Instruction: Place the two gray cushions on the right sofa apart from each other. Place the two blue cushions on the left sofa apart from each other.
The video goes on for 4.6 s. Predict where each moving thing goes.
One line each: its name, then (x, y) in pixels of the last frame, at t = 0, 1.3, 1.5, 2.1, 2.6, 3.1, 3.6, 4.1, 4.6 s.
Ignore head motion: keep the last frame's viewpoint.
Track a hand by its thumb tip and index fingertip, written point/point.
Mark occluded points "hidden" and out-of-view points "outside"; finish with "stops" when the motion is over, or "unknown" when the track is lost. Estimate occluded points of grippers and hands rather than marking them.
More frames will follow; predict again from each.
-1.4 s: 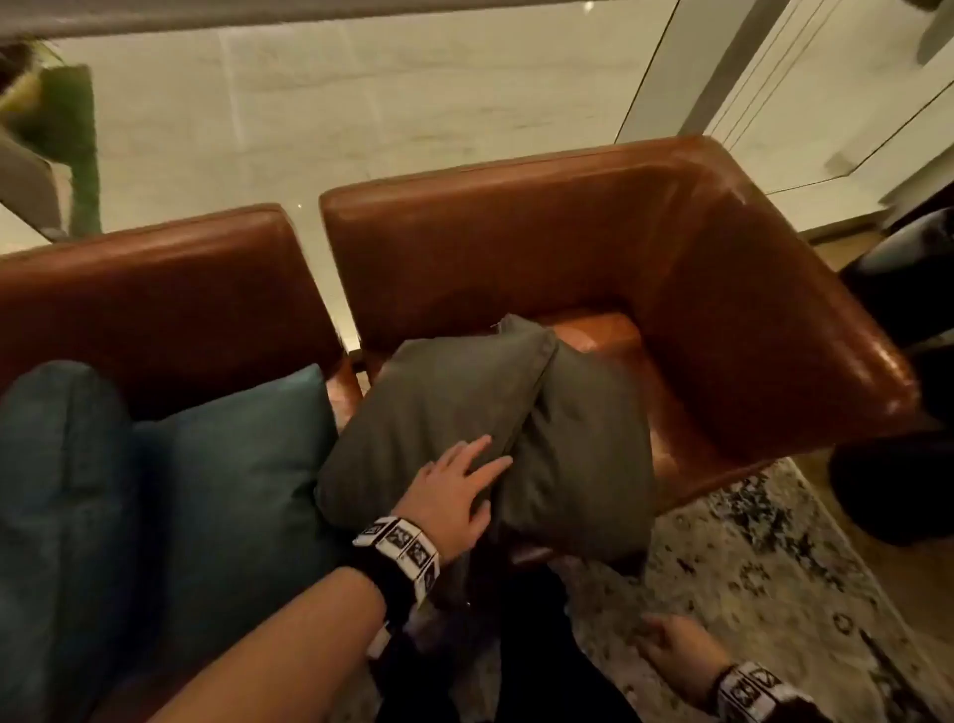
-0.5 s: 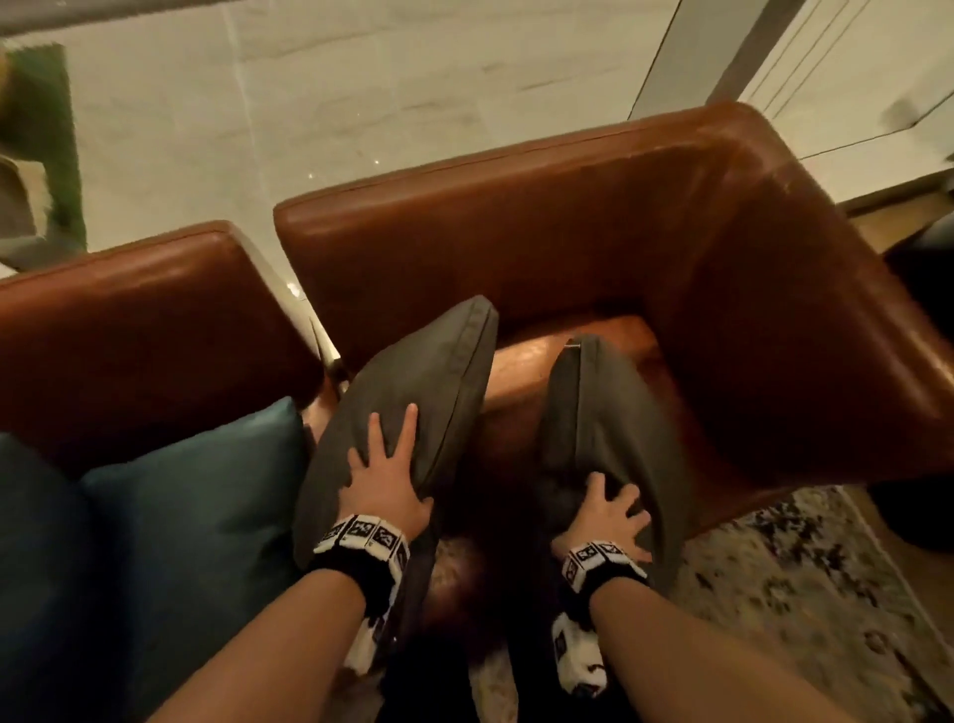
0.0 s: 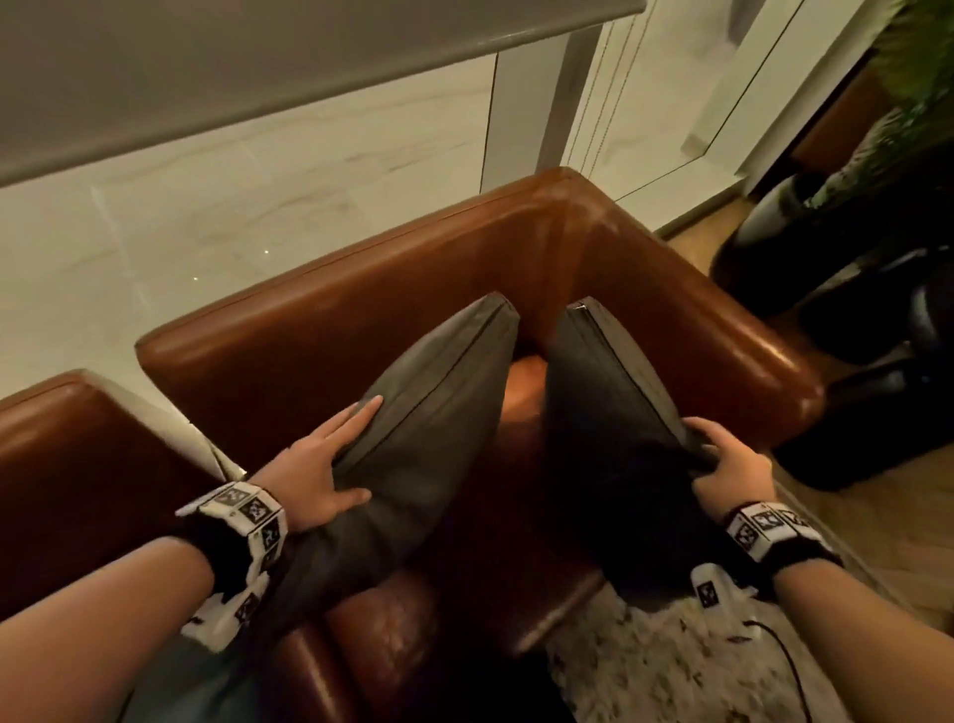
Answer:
gray cushion: (400, 455) (364, 422) (371, 425) (390, 436) stops
gray cushion: (623, 455) (592, 346) (589, 344) hidden hidden hidden hidden hidden hidden
teal blue cushion: (194, 689) (194, 689) (194, 689) (194, 689) (194, 689) outside outside outside outside
left hand: (370, 496)/(374, 395) (399, 398)/(369, 335) (394, 388)/(372, 337) outside outside outside outside outside outside
right hand: (696, 477)/(683, 424) (607, 345)/(631, 323) (611, 339)/(634, 304) unknown

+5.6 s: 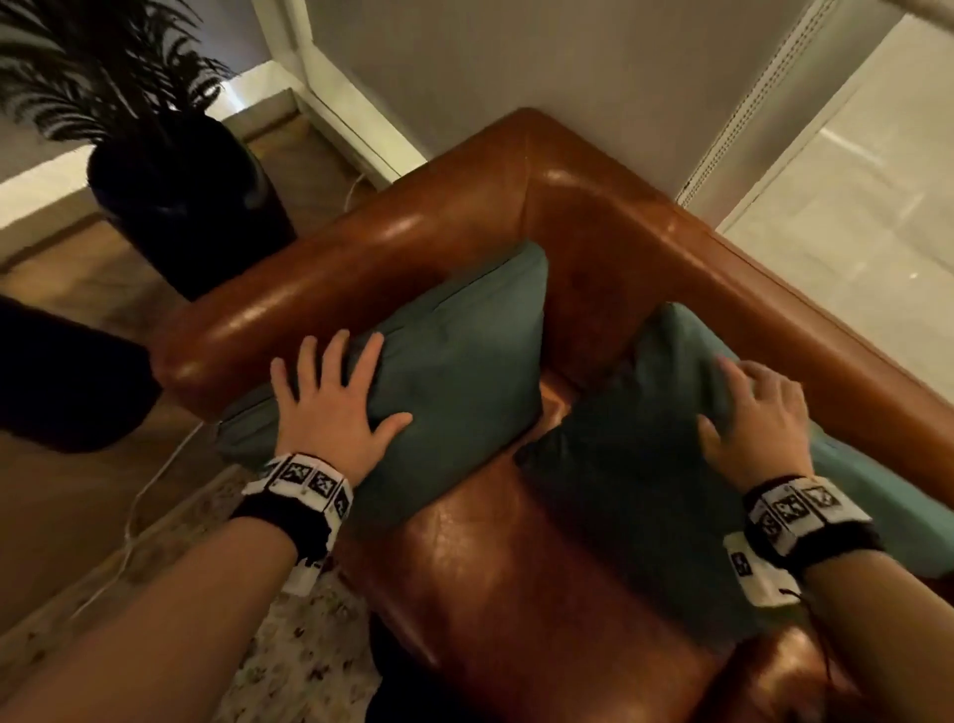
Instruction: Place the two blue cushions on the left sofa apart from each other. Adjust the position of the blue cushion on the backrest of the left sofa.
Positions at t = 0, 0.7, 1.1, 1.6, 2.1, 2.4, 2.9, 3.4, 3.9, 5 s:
teal blue cushion: (417, 391) (391, 398) (395, 403) (370, 412) (371, 403) (372, 407) (380, 416) (385, 416) (379, 426) (387, 406)
teal blue cushion: (701, 477) (584, 441) stops
left hand: (413, 409)/(376, 336) (304, 401)/(272, 382) (293, 392)/(283, 385) (347, 401)/(328, 362) (305, 404)/(273, 370) (315, 399)/(262, 370) (342, 488)/(305, 449) (268, 416)/(241, 384) (172, 435)/(189, 452) (255, 496)/(250, 491)
right hand: (699, 425)/(715, 359) (430, 277)/(445, 273) (427, 275)/(443, 284) (386, 428)/(357, 387) (397, 473)/(357, 443) (426, 333)/(416, 286) (441, 321)/(425, 283) (423, 293)/(413, 258) (453, 247)/(450, 244) (507, 304)/(507, 322)

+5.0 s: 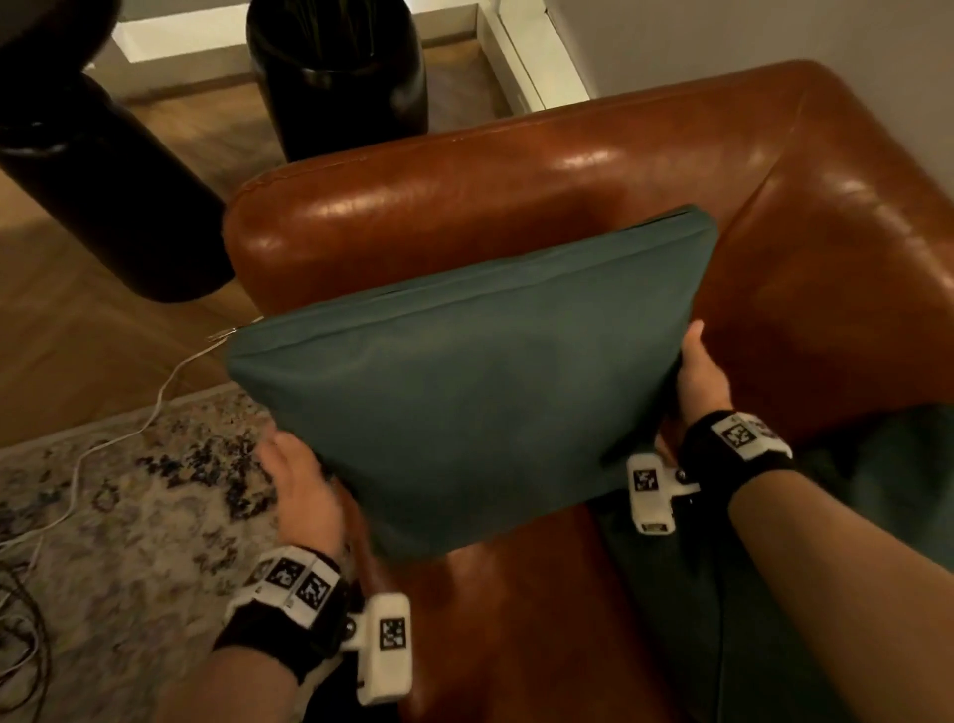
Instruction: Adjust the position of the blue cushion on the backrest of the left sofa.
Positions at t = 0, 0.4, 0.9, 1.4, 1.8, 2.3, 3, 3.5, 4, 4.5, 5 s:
teal blue cushion: (484, 385) (483, 385) (485, 382) (485, 389) (488, 402) (496, 408) (493, 386) (489, 375) stops
left hand: (282, 431)/(280, 419) (298, 454)/(295, 438) (330, 472)/(310, 473) (402, 345)/(387, 276) (418, 303)/(398, 268) (315, 324)/(299, 330) (272, 403)/(285, 396) (327, 451)/(329, 455) (343, 483)/(334, 465) (354, 497)/(348, 512) (441, 371)/(434, 298)
right hand: (686, 311)/(661, 334) (701, 339)/(669, 335) (675, 374)/(682, 361) (528, 342)/(524, 267) (510, 297)/(488, 244) (637, 248)/(615, 226) (708, 282)/(691, 280) (680, 347)/(661, 347) (692, 356)/(677, 350) (691, 371)/(680, 358) (543, 346)/(534, 277)

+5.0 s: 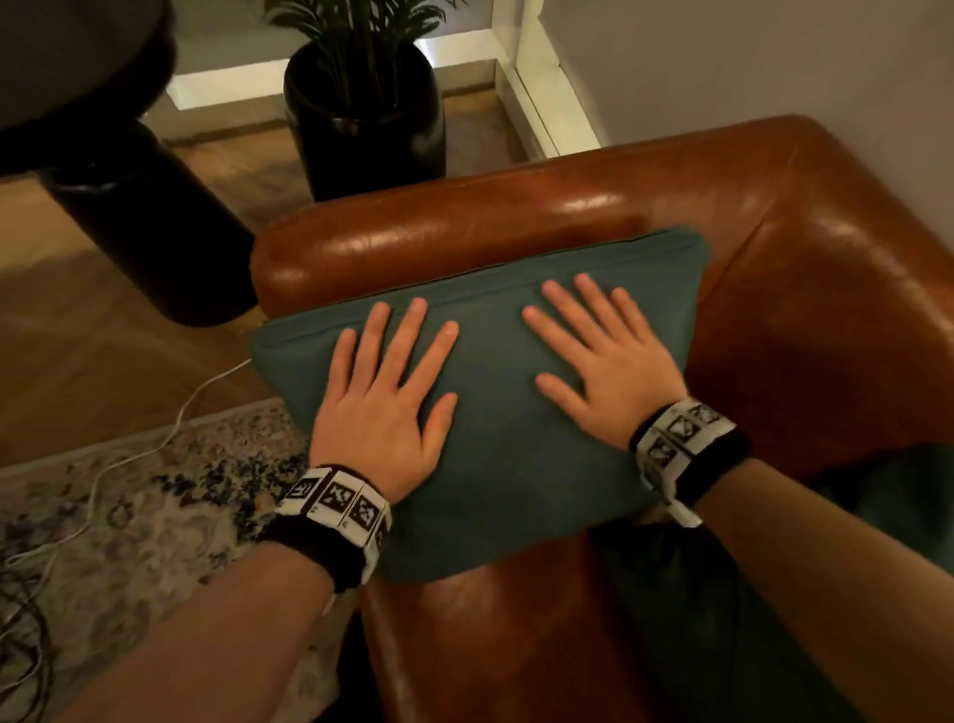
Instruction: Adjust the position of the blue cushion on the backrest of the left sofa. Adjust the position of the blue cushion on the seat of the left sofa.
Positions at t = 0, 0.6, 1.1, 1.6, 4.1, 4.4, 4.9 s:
teal blue cushion: (495, 402) (486, 423) (490, 436) (829, 474) stops
teal blue cushion: (783, 596) (783, 596) (783, 596) (783, 596) (783, 596) outside outside
left hand: (444, 398)/(439, 329) (421, 325)/(413, 307) (336, 356)/(310, 360) (261, 408)/(265, 375) (588, 679)/(573, 648) outside outside
right hand: (542, 377)/(535, 312) (513, 280)/(513, 279) (609, 283)/(627, 288) (715, 286)/(692, 292) (813, 548)/(804, 510) outside outside

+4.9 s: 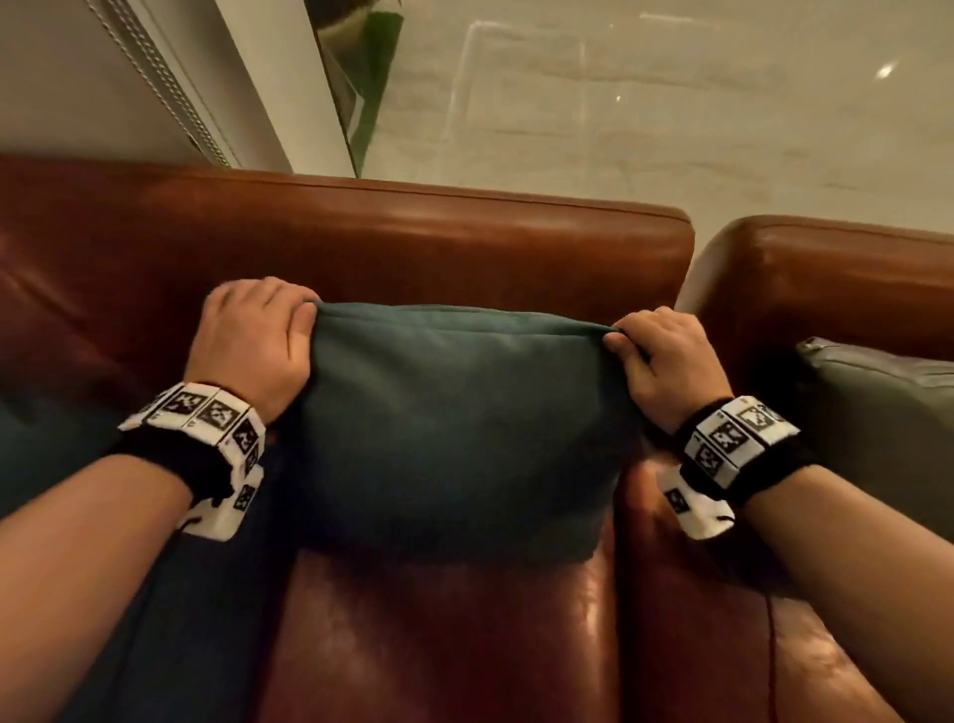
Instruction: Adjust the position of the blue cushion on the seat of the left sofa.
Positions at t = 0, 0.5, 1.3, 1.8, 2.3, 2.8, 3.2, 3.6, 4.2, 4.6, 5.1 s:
teal blue cushion: (459, 429) (490, 439) (474, 427) (478, 422) (474, 426) (474, 428) (478, 431) (474, 432) (483, 434) stops
left hand: (305, 307)/(314, 305) (369, 319)/(365, 297) (361, 293)/(346, 285) (434, 374)/(421, 304) (402, 373)/(385, 306) (411, 325)/(401, 272) (459, 303)/(450, 300) (270, 284)/(279, 299) (286, 348)/(308, 362) (281, 341)/(308, 360) (286, 386)/(300, 393)
right hand: (611, 333)/(610, 343) (617, 340)/(613, 306) (561, 324)/(568, 295) (493, 461)/(466, 415) (528, 373)/(538, 313) (573, 325)/(586, 281) (504, 310)/(520, 308) (684, 316)/(684, 310) (681, 374)/(670, 386) (684, 369)/(672, 379) (683, 390)/(656, 416)

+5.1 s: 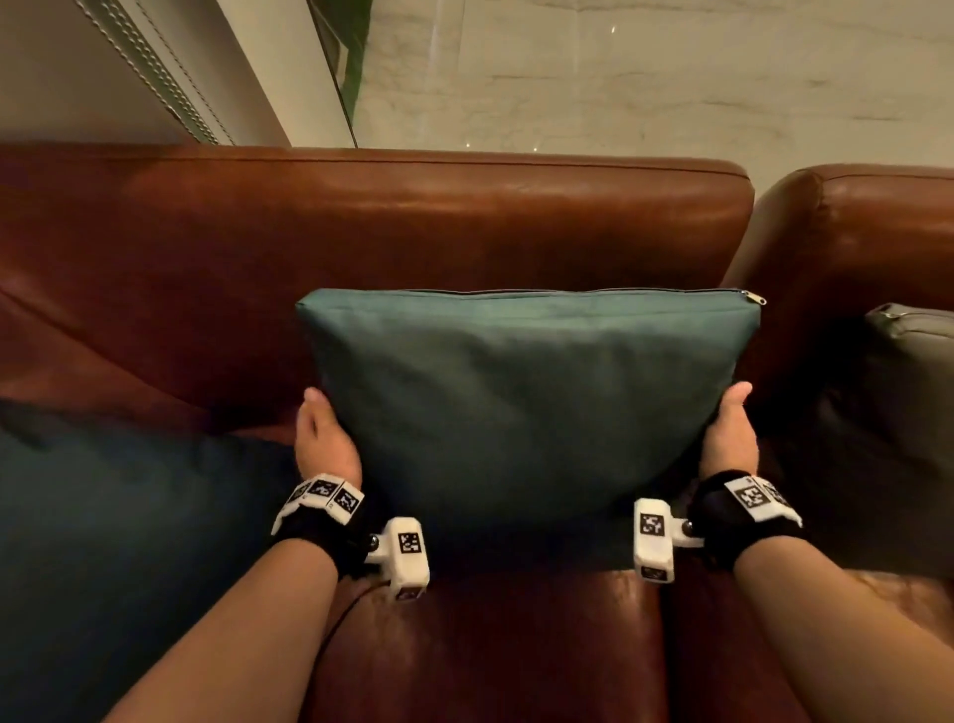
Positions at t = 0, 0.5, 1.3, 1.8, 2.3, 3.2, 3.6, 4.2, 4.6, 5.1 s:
left hand: (312, 389)/(324, 392) (324, 439)/(340, 449) (347, 511)/(359, 521) (430, 516)/(408, 461) (419, 374)/(397, 308) (439, 301)/(423, 301) (365, 293)/(346, 307) (323, 342)/(334, 348) (326, 376)/(346, 385) (337, 430)/(356, 436)
right hand: (743, 369)/(704, 393) (712, 426)/(695, 445) (684, 478)/(662, 486) (609, 501)/(614, 452) (648, 328)/(664, 271) (569, 302)/(578, 302) (643, 291)/(655, 303) (750, 336)/(716, 351) (727, 376)/(692, 394) (706, 419)/(678, 432)

